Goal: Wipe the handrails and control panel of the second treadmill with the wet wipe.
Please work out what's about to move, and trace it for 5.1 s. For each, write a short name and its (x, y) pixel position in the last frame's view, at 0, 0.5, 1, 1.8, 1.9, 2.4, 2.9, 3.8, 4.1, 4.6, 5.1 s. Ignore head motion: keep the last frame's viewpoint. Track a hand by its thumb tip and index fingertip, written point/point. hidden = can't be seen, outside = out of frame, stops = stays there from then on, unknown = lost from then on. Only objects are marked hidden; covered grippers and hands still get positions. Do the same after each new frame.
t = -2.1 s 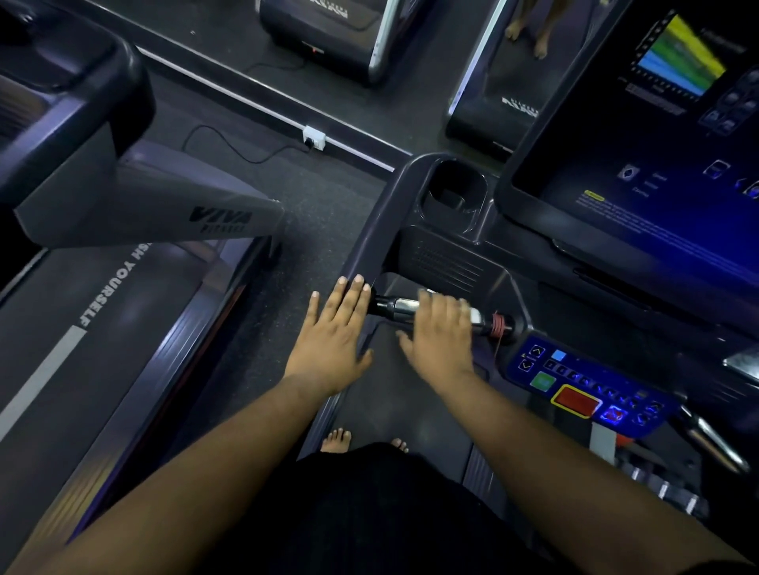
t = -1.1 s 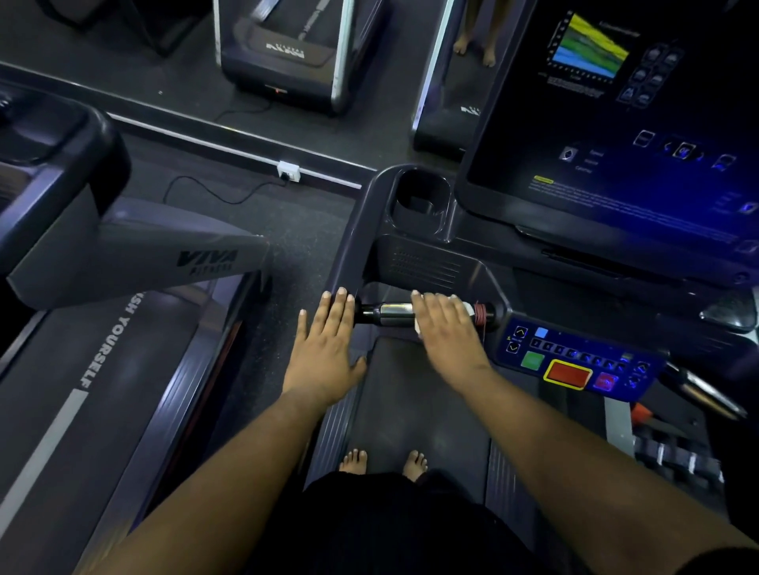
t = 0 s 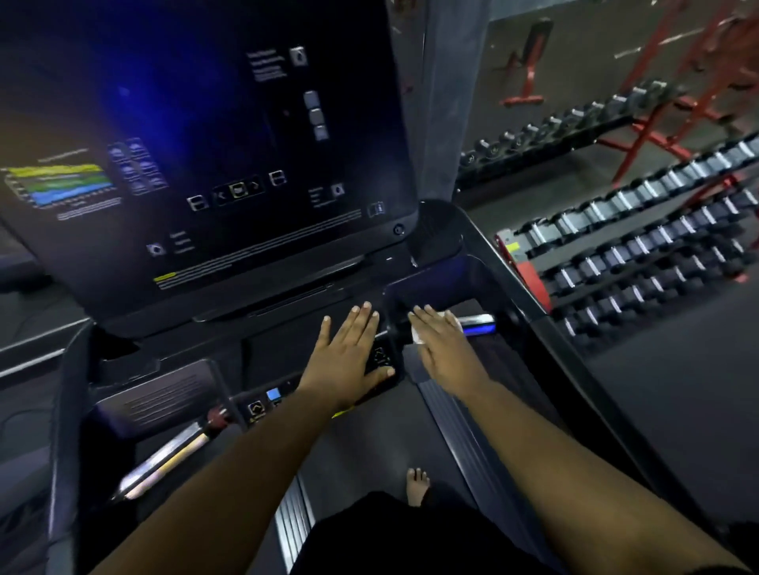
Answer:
white wet wipe: (434, 326) (433, 327) (444, 325) (547, 315) (542, 325) (522, 301) (512, 293) (598, 407) (601, 416) (709, 548) outside
left hand: (392, 363)/(373, 309) (406, 352)/(391, 305) (405, 354)/(393, 303) (470, 363)/(477, 308) (486, 363)/(496, 307) (487, 340)/(486, 283) (487, 332)/(497, 284) (513, 373)/(540, 322) (545, 418)/(577, 365) (593, 503)/(631, 444) (626, 547)/(672, 491)
right hand: (420, 341)/(412, 317) (402, 345)/(411, 317) (412, 338)/(425, 316) (559, 326)/(554, 295) (546, 337)/(547, 304) (494, 337)/(516, 285) (491, 329)/(511, 276) (568, 457)/(598, 387) (577, 470)/(601, 392) outside/(699, 525) outside

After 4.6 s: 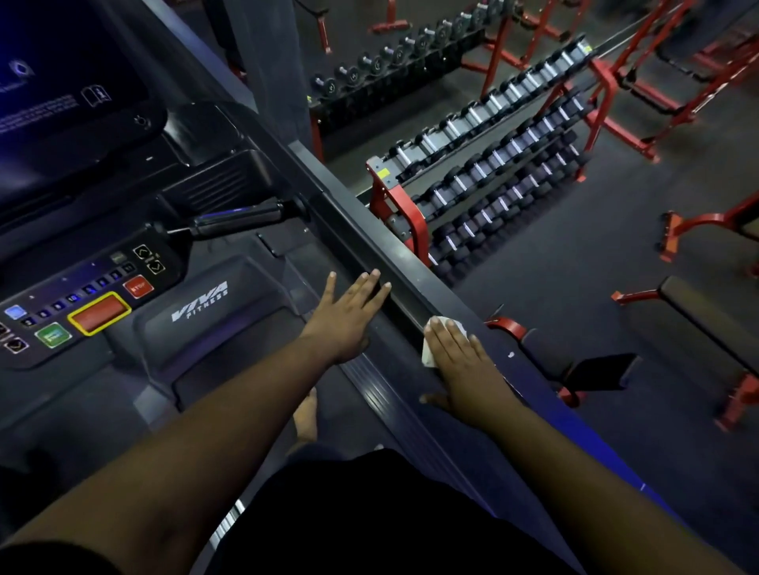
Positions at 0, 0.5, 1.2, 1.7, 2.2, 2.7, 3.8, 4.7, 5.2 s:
white wet wipe: (440, 339) (470, 371) (499, 399) (428, 328) (355, 244) (328, 225) (372, 287) (424, 346) (463, 380)
left hand: (367, 337)/(385, 280) (391, 360)/(412, 305) (406, 370)/(424, 317) (365, 338)/(371, 282) (286, 257)/(291, 210) (265, 221)/(281, 182) (291, 258)/(322, 215) (345, 310)/(371, 267) (381, 333)/(392, 293)
right hand: (420, 400)/(432, 325) (455, 413)/(463, 356) (489, 428)/(486, 387) (420, 358)/(414, 314) (351, 292)/(338, 242) (330, 263)/(316, 222) (383, 323)/(361, 293) (435, 388)/(419, 356) (481, 421)/(465, 391)

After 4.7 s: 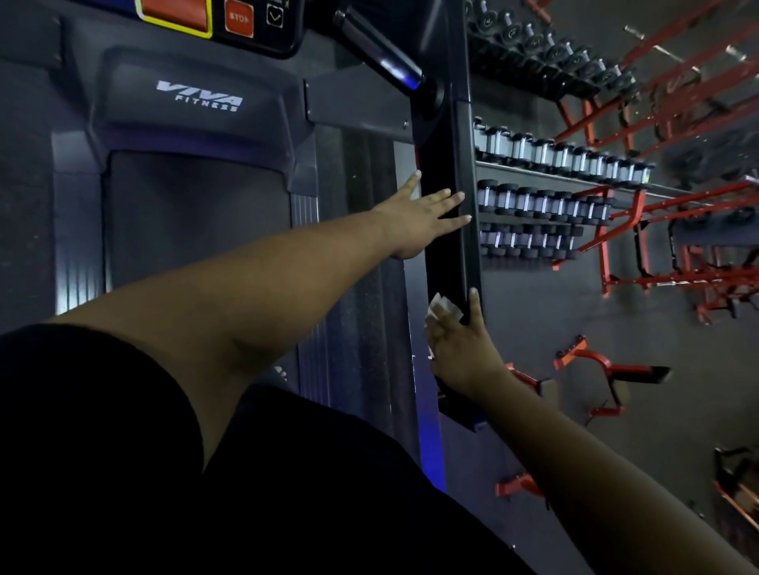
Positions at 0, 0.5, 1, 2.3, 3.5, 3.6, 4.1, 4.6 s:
white wet wipe: (444, 312) (454, 361) (473, 373) (491, 431) (513, 374) (514, 375) (512, 396) (491, 368)
left hand: (410, 229)/(468, 211) (427, 274)/(466, 248) (443, 345)/(477, 309) (488, 411)/(473, 356) (480, 372)/(466, 342) (485, 378)/(470, 349) (477, 371)/(465, 343) (475, 363)/(466, 334)
right hand: (428, 352)/(431, 316) (446, 403)/(447, 371) (443, 412)/(471, 365) (500, 450)/(491, 418) (509, 382)/(518, 365) (512, 384)/(516, 367) (526, 442)/(492, 366) (513, 409)/(465, 341)

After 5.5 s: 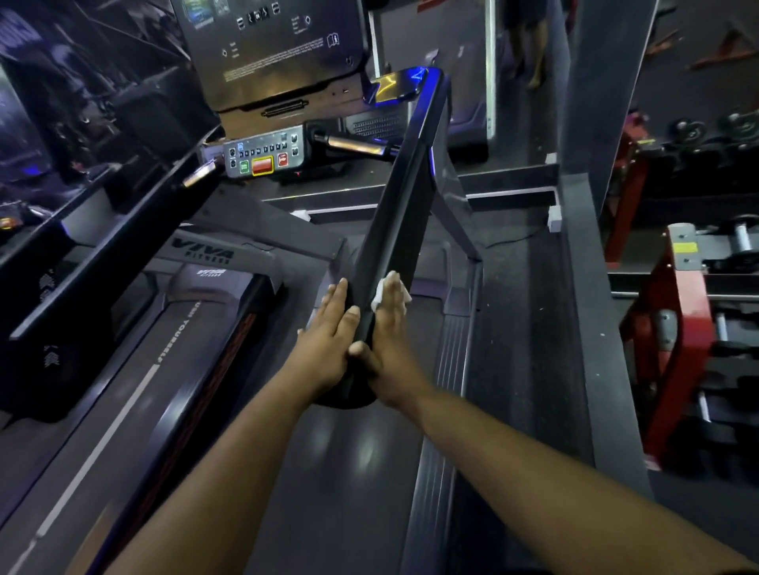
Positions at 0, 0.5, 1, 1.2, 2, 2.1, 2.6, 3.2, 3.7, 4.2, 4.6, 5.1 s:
white wet wipe: (390, 293) (387, 236) (406, 189) (405, 195) (426, 160) (423, 190) (425, 205) (431, 195) (410, 163) (414, 169) (425, 202) (423, 189)
left hand: (353, 307)/(344, 276) (358, 292)/(348, 263) (380, 264)/(367, 234) (384, 253)/(372, 224) stops
right hand: (348, 334)/(391, 280) (359, 282)/(367, 234) (381, 208)/(398, 180) (383, 227)/(401, 188) (399, 166)/(425, 159) (396, 203)/(418, 186) (399, 222)/(418, 202) (401, 211)/(423, 191) (389, 192)/(390, 170) (398, 198)/(408, 166) (402, 212)/(423, 201) (400, 207)/(421, 186)

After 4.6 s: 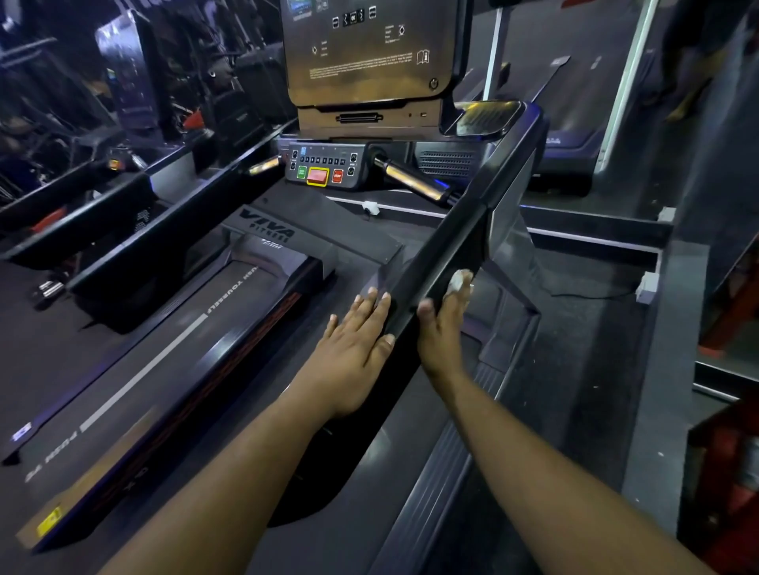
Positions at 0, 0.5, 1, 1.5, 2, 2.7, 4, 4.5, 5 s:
white wet wipe: (459, 283) (460, 268) (470, 284) (459, 290) (449, 267) (408, 298) (355, 438) (279, 498) outside
left hand: (388, 336)/(385, 292) (388, 335)/(385, 293) (388, 334)/(385, 293) (386, 334)/(385, 294) (367, 356)/(365, 314) (334, 404)/(330, 350) (317, 402)/(330, 360) (255, 486)/(260, 437) outside
right hand: (422, 294)/(461, 274) (422, 288)/(463, 258) (442, 277)/(471, 275) (422, 299)/(463, 280) (412, 285)/(457, 253) (365, 335)/(387, 294) (320, 474)/(370, 417) (244, 548)/(301, 467) outside

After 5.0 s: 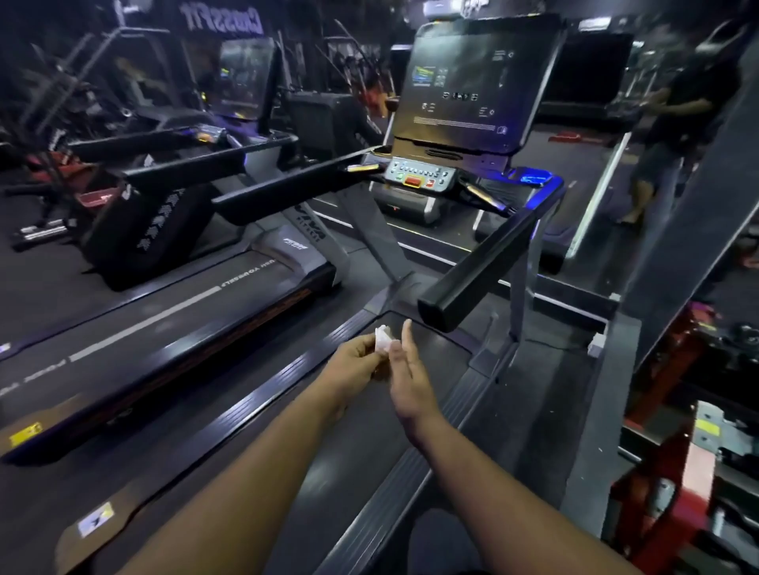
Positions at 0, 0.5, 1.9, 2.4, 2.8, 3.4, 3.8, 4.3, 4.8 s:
white wet wipe: (384, 339) (317, 328) (339, 149) (361, 125) (401, 106) (514, 29) (516, 33) (497, 28) (477, 20)
left hand: (391, 348)/(400, 351) (317, 311)/(323, 320) (333, 152)/(331, 157) (354, 125)/(355, 126) (395, 105)/(395, 106) (459, 66)/(461, 59) (463, 61)/(465, 35) (463, 70)/(466, 45) (453, 66)/(453, 43)
right hand: (392, 342)/(402, 321) (324, 321)/(327, 320) (347, 146)/(347, 146) (362, 122)/(364, 122) (405, 103)/(406, 103) (516, 29)/(522, 24) (494, 57)/(512, 31) (470, 59)/(498, 28) (443, 52)/(476, 23)

